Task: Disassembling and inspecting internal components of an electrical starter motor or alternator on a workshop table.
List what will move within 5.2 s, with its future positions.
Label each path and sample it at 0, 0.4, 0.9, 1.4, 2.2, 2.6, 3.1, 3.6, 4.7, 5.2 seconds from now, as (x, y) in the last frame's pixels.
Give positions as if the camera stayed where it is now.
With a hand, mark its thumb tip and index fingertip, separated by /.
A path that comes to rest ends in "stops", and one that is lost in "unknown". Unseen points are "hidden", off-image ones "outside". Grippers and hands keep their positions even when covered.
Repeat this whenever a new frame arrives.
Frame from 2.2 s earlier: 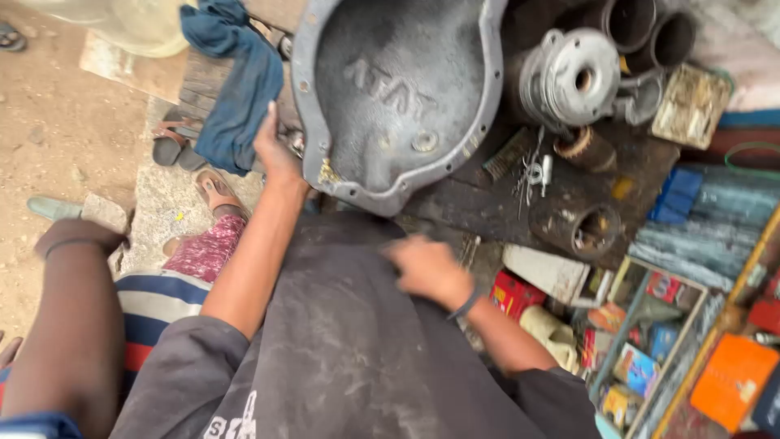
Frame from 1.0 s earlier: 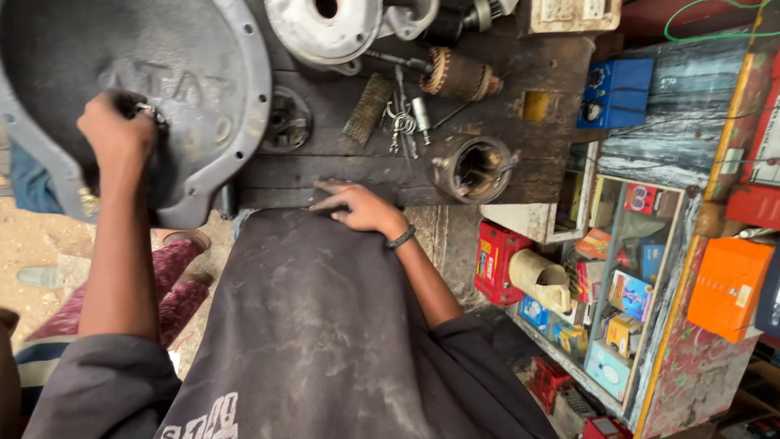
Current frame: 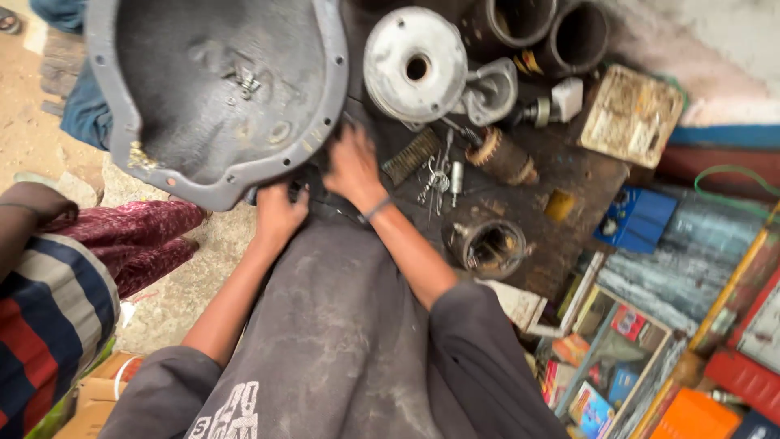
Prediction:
dark brush holder plate: (335, 144) (334, 171) (299, 69) (287, 76) stops
ribbed aluminium end cover: hidden hidden (322, 208) (221, 111) (241, 121) stops
steel coil spring: (439, 182) (439, 182) (439, 182) (439, 182) (439, 182) (420, 195) (284, 149) (283, 113) stops
wire brush: (411, 157) (411, 157) (411, 157) (411, 157) (411, 157) (416, 155) (384, 150) (391, 154) stops
metal fork lever: (429, 185) (429, 185) (429, 185) (429, 185) (429, 185) (429, 185) (429, 185) (429, 185) (428, 216) (422, 190)
left hand: (306, 187)/(302, 175) (361, 175)/(352, 147) (340, 230)/(314, 175) (257, 144)/(203, 77) (349, 192)/(353, 180) (402, 197)/(400, 148) (359, 187)/(355, 147) (405, 189)/(418, 163) (415, 187)/(419, 175) (407, 191)/(419, 174)
right hand: (327, 175)/(332, 144) (310, 202)/(340, 115) (296, 91)/(286, 62) (341, 214)/(337, 190) (418, 199)/(456, 185) (421, 197)/(433, 189) (289, 172)/(308, 126) (401, 206)/(401, 200) (415, 220)/(420, 222) (428, 197)/(438, 180)

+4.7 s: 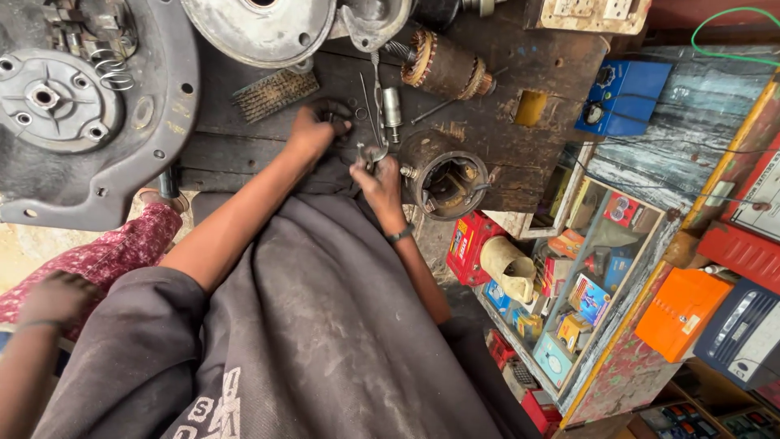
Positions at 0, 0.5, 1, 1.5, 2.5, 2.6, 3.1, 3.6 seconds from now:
metal fork lever: (372, 156) (361, 128) (377, 134) (371, 140) (203, 134) (229, 132) (190, 168) (22, 82)
bunch of small washers and pins: (341, 117) (334, 126) (248, 142) (307, 134) (232, 191) (145, 196) (19, 180) (53, 191)
left hand: (346, 127)/(347, 112) (335, 136)/(344, 111) (260, 128)/(259, 106) (324, 141)/(314, 130) (252, 184)/(250, 178) (161, 172)/(164, 177) outside/(4, 135) (25, 182)/(32, 150)
right hand: (353, 167)/(360, 167) (364, 135)/(370, 112) (364, 136)/(371, 135) (347, 141)/(350, 141) (198, 146)/(187, 117) (216, 148)/(209, 129) (206, 194)/(181, 148) (176, 207)/(156, 180)

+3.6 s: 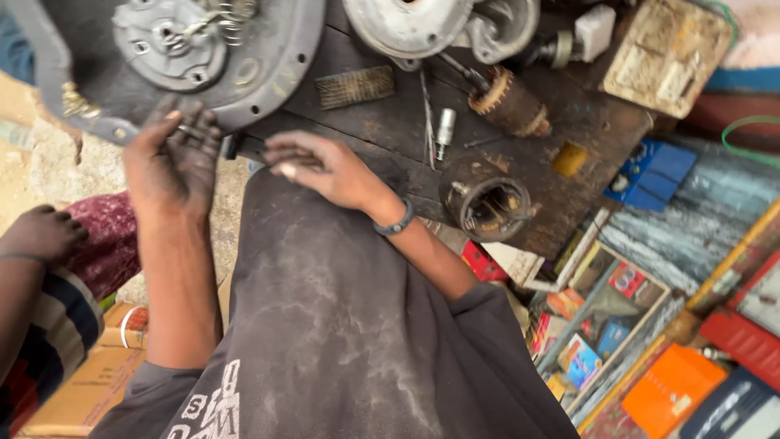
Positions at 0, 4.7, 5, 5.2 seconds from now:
round aluminium plate with centre hole: (407, 12) (163, 6) (170, 26) (169, 20)
black cylindrical solenoid: hidden (505, 75) (508, 57) (509, 45)
left hand: (173, 114)/(175, 88) (151, 47)/(147, 21) (172, 69)/(155, 44) (178, 82)/(170, 62)
right hand: (285, 166)/(270, 139) (505, 81)/(521, 65) (460, 69)/(478, 40) (479, 55)/(510, 25)

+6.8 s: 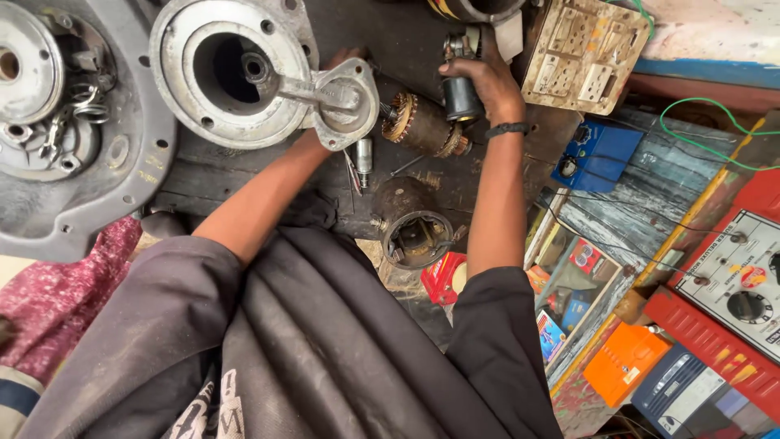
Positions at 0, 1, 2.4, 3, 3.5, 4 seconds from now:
black cylindrical solenoid: (461, 88) (501, 124) (83, 206) (122, 202) (3, 80) hidden
pinion drive gear: (463, 46) (487, 66) outside (48, 169) (48, 152) (64, 130)
left hand: (368, 78)/(369, 63) (275, 147)/(273, 133) outside (60, 176)/(18, 158) (86, 180)/(17, 145) (101, 165)/(36, 139)
right hand: (447, 72)/(475, 21) (526, 119)/(477, 65) outside (52, 171)/(51, 151) outside (151, 233)/(123, 204)

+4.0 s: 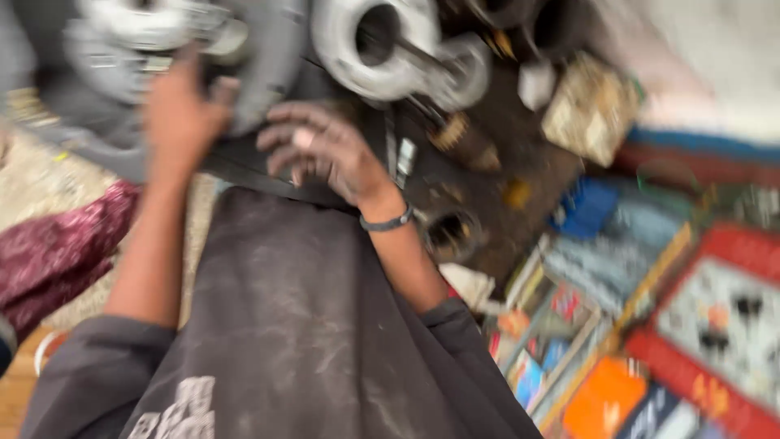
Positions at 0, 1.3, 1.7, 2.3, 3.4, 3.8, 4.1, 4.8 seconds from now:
large grey metal cover pan: (158, 55) (158, 55) (158, 55) (158, 55) (158, 55) (162, 88) (135, 48) (124, 9)
long through bolt: hidden (473, 216) (516, 204) (381, 216) hidden hidden (156, 61) (156, 61)
silver solenoid plunger: (405, 157) (405, 157) (405, 157) (405, 157) (405, 157) (366, 149) (321, 139) (142, 67)
left hand: (233, 82)/(191, 44) (207, 89)/(193, 49) (186, 70)/(186, 64) (201, 77)/(186, 45) (221, 89)/(215, 73) (163, 93)/(159, 71) (137, 96)/(122, 82) (122, 107)/(95, 92)
right hand: (312, 123)/(285, 100) (471, 218)/(477, 208) (520, 232)/(513, 232) (453, 240)/(444, 224) (382, 180)/(403, 157) (385, 159)/(417, 130) (318, 145)/(329, 109) (131, 61)/(126, 21)

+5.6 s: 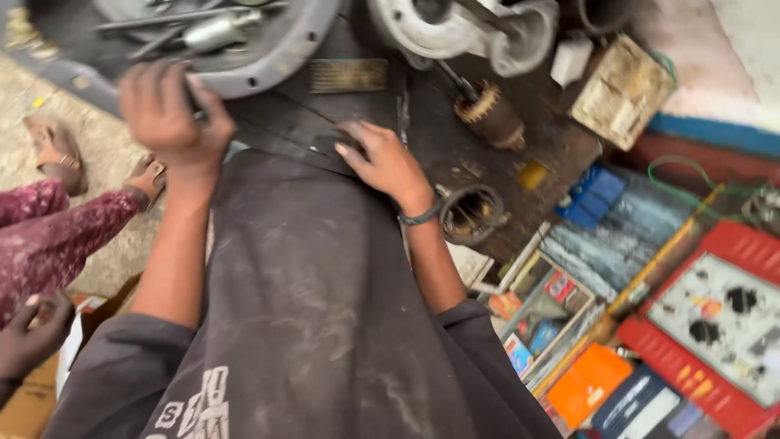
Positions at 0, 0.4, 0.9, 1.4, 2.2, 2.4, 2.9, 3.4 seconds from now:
large grey metal cover pan: (183, 30) (225, 31) (252, 72) (208, 29) outside stops
rusty cylindrical field housing: (469, 212) (469, 212) (469, 212) (479, 192) (467, 186) (450, 212) (243, 54) outside
left hand: (190, 85)/(184, 64) (216, 85)/(217, 66) (217, 89)/(218, 55) (223, 90)/(210, 71) (214, 121)/(196, 94) (287, 128)/(302, 124) (149, 108)/(197, 61) outside
right hand: (343, 147)/(346, 127) (489, 136)/(529, 88) (476, 135)/(515, 87) (459, 191)/(473, 193) (495, 203)/(493, 198) (476, 230)/(471, 212) (350, 106)/(295, 55) outside

